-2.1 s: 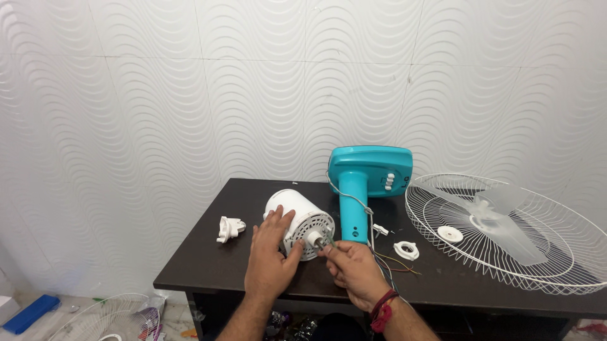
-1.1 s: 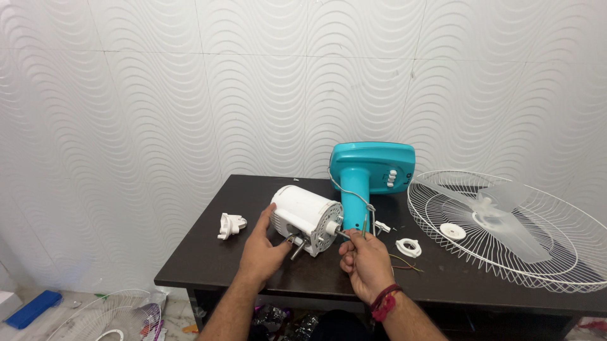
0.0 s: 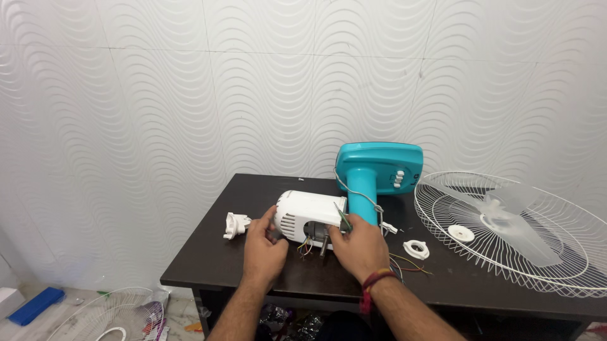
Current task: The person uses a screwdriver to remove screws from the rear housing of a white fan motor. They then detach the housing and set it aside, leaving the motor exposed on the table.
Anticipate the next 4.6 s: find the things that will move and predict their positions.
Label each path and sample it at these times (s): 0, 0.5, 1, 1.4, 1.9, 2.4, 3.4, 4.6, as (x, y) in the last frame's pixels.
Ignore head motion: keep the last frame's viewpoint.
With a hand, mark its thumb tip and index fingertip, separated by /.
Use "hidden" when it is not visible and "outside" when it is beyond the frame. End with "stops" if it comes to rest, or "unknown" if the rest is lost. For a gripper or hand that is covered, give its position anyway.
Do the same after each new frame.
white fan motor: (309, 218) (304, 225) (300, 224) (300, 222) (299, 207) (288, 213) (288, 207) (291, 208)
green-handled screwdriver: (343, 219) (345, 199) (339, 204) (347, 224) (324, 224) (419, 216) (454, 259) (454, 259)
left hand: (282, 247)/(275, 210) (281, 244)/(252, 197) (292, 236)/(265, 203) (285, 235)/(260, 204) (298, 238)/(269, 199) (288, 231)/(269, 198) (277, 231)/(282, 200) (257, 251)/(244, 219)
right hand: (331, 226)/(343, 222) (343, 214)/(345, 217) (330, 211)/(344, 228) (338, 239)/(340, 231) (324, 229)/(321, 216) (419, 224)/(417, 195) (402, 249)/(396, 240) (320, 228)/(310, 234)

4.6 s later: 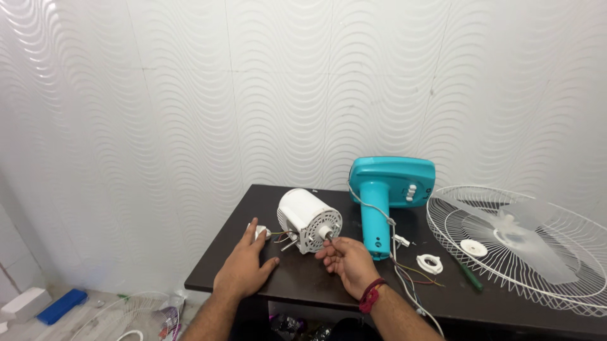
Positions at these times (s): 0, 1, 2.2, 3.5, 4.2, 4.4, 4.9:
white fan motor: (309, 220) (306, 198) (321, 192) stops
white plastic neck bracket: (261, 232) (261, 232) (431, 206) (481, 240) stops
teal fan base with cord: (383, 193) (383, 193) (383, 193) (383, 193) (369, 197) (363, 201) (359, 200)
left hand: (275, 261)/(263, 230) (280, 279)/(269, 241) (288, 272)/(304, 237) (296, 267)/(303, 252) (323, 264)/(318, 229) (332, 258)/(337, 235) (304, 253)/(305, 221)
right hand: (337, 240)/(327, 246) (323, 225)/(324, 223) (423, 212)/(433, 202) (365, 256)/(367, 235) (340, 261)/(338, 254) (337, 268)/(332, 262) (400, 227)/(434, 195)

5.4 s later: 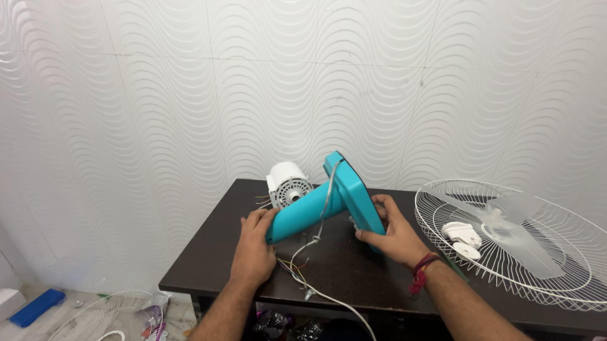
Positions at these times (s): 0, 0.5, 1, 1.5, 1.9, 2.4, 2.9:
teal fan base with cord: (340, 199) (312, 202) (312, 198) (297, 215) (294, 212) (297, 210) (298, 207)
left hand: (271, 245)/(279, 208) (297, 261)/(294, 253) (241, 237)/(243, 229) (289, 245)/(262, 201) (286, 248)/(260, 215) (294, 240)/(266, 223) (293, 239)/(265, 231)
right hand: (358, 233)/(366, 202) (336, 254)/(333, 199) (334, 251)/(332, 199) (321, 263)/(306, 214) (325, 259)/(312, 222) (291, 287)/(284, 283) (357, 248)/(360, 248)

